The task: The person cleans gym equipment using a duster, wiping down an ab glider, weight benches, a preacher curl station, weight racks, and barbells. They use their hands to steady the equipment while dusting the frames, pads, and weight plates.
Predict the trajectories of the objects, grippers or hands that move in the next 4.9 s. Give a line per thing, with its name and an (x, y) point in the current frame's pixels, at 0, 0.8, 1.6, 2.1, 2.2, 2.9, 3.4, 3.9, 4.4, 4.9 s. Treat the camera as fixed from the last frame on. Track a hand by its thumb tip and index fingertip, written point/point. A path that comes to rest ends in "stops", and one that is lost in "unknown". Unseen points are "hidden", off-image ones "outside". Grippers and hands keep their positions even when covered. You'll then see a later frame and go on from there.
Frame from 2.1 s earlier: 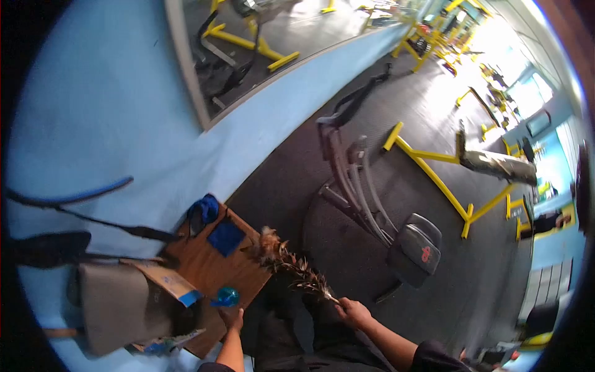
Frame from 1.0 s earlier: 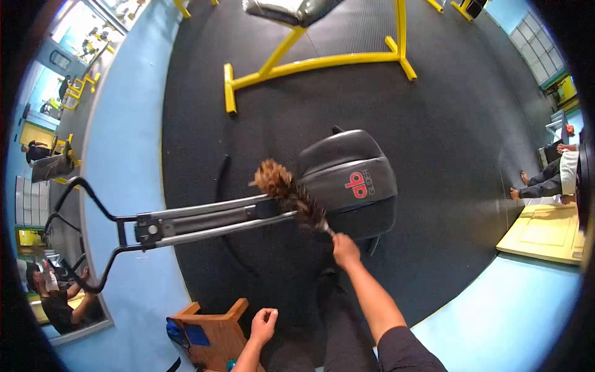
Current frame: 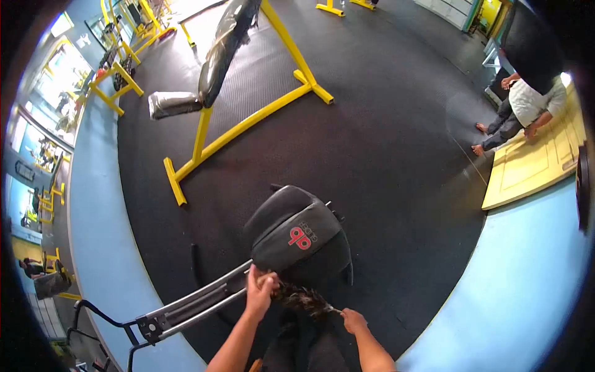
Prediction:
brown feather duster: (299, 299) (385, 276) (459, 135) (321, 75) (294, 60) (211, 58) (208, 42) outside (213, 53) (205, 80)
left hand: (270, 279)/(254, 267) (318, 304)/(316, 301) (409, 203)/(402, 219) (345, 88)/(335, 93) (325, 67)/(312, 68) (233, 60)/(224, 64) (210, 41)/(207, 39) (204, 35)/(205, 31) (184, 68)/(184, 65) (160, 105)/(162, 94)
right hand: (342, 313)/(345, 314) (394, 354)/(395, 349) (501, 208)/(497, 202) (405, 96)/(400, 101) (379, 72)/(371, 74) (264, 54)/(256, 57) (250, 42)/(244, 43) outside (217, 79)/(222, 72) (197, 107)/(203, 107)

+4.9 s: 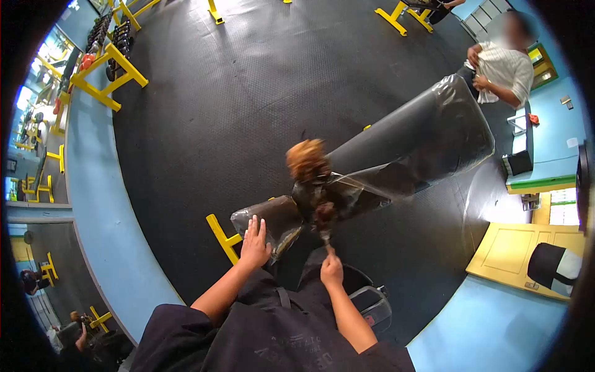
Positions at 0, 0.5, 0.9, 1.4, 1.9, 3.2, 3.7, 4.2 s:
brown feather duster: (314, 189) (259, 237) (271, 226) (344, 265) (428, 218) (403, 150) (386, 176) (371, 201)
left hand: (268, 245)/(262, 221) (256, 231)/(236, 211) (262, 238)/(245, 216) (298, 233)/(290, 206) (433, 192)/(449, 165) (425, 151)/(409, 144) (418, 157)/(409, 147) (414, 177)/(405, 161)
right hand: (327, 258)/(329, 251) (307, 285)/(304, 277) (306, 286)/(307, 279) (345, 308)/(342, 310) (421, 267)/(419, 265) (412, 185)/(408, 186) (393, 205)/(390, 207) (390, 223)/(386, 226)

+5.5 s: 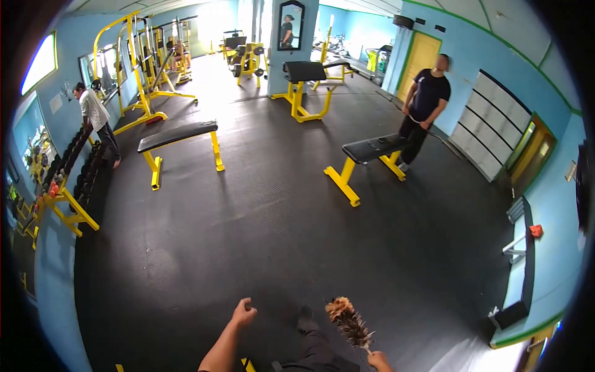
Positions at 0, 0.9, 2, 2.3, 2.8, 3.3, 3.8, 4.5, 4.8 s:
brown feather duster: (351, 325) (275, 156) (272, 86) (270, 78) (288, 67) (316, 75) (313, 59) (306, 58) (301, 59)
left hand: (253, 310)/(248, 300) (220, 201)/(218, 203) (231, 116)/(229, 118) (235, 103)/(233, 105) (282, 65)/(282, 63) (289, 66)/(292, 64) (289, 65)/(292, 65) (286, 64)/(288, 65) (285, 68)/(287, 70)
right hand: (369, 357)/(369, 358) (293, 168)/(295, 173) (274, 93)/(277, 95) (272, 84)/(273, 86) (283, 74)/(283, 75) (303, 78)/(303, 80) (315, 60)/(316, 62) (308, 54)/(310, 54) (297, 62)/(297, 63)

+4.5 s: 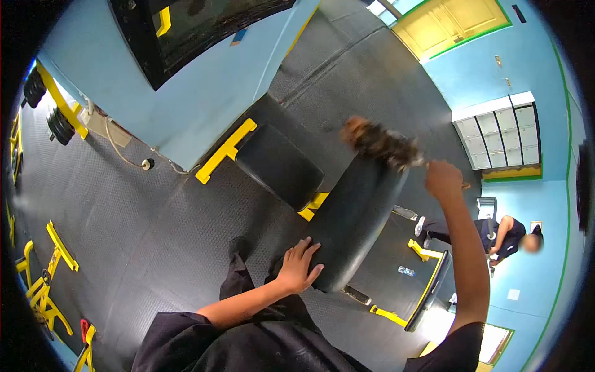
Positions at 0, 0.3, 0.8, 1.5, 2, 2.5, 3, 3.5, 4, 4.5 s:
brown feather duster: (383, 146) (338, 108) (278, 165) (347, 196) (394, 218) (396, 226) (359, 254) (362, 300) (342, 291) (339, 281)
left hand: (321, 268)/(316, 245) (302, 252)/(297, 234) (190, 264)/(179, 256) (340, 198)/(338, 182) (390, 209)/(399, 191) (388, 206)/(398, 191) (389, 204)/(397, 188) (390, 202)/(397, 186) (365, 274)/(374, 264) (352, 284)/(352, 278)
right hand: (429, 182)/(431, 179) (338, 170)/(333, 169) (258, 215)/(262, 210) (335, 283)/(332, 272) (378, 254)/(374, 254) (381, 259)/(379, 258) (345, 296)/(342, 296) (334, 332)/(334, 330) (325, 332)/(321, 331) (320, 317)/(315, 317)

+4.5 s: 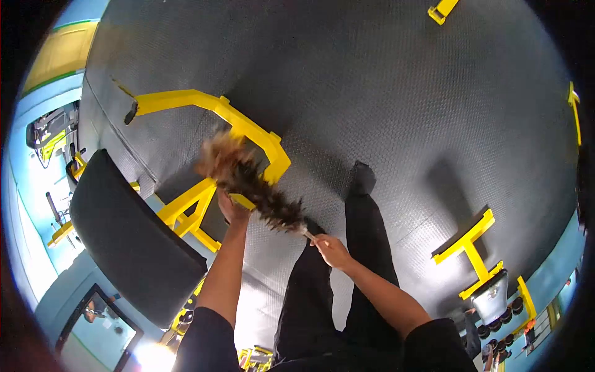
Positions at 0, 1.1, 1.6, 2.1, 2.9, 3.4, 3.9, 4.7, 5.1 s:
brown feather duster: (251, 186) (276, 213) (264, 161) (250, 158) (225, 95) (226, 135) (176, 200) (210, 72) (237, 127)
left hand: (236, 185)/(231, 176) (228, 181)/(229, 177) (236, 195)/(226, 184) (241, 199)/(232, 185) (246, 203)/(242, 197) (250, 202)/(245, 202) (247, 202)/(241, 198) (248, 201)/(246, 200) (249, 200)/(247, 201)
right hand: (317, 239)/(313, 244) (319, 195)/(325, 193) (333, 155)/(339, 158) (277, 127)/(291, 120) (243, 57)/(250, 54) (249, 105)/(258, 101) (205, 193)/(211, 192) (243, 71)/(251, 72) (263, 126)/(271, 125)

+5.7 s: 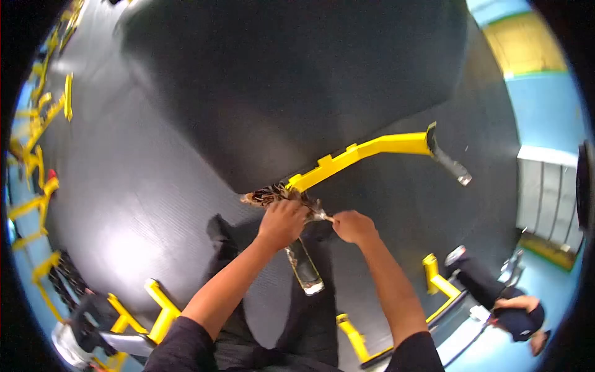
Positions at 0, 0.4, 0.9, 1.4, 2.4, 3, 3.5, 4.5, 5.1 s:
brown feather duster: (284, 196) (375, 162) (264, 154) (186, 170) (221, 38) (195, 43) outside (215, 28) (147, 26)
left hand: (303, 221)/(304, 208) (289, 216)/(286, 208) (225, 235)/(226, 228) (142, 240)/(147, 249) (130, 123)/(133, 122) (111, 103)/(116, 101) (108, 97)/(113, 96) (136, 86)/(139, 86) (79, 97)/(83, 95)
right hand: (336, 222)/(338, 222) (391, 176)/(395, 174) (314, 195)/(322, 194) (217, 206)/(228, 199) (213, 63)/(212, 66) (143, 111)/(150, 108) (187, 34)/(202, 29) (214, 53)/(221, 52) (126, 78)/(135, 81)

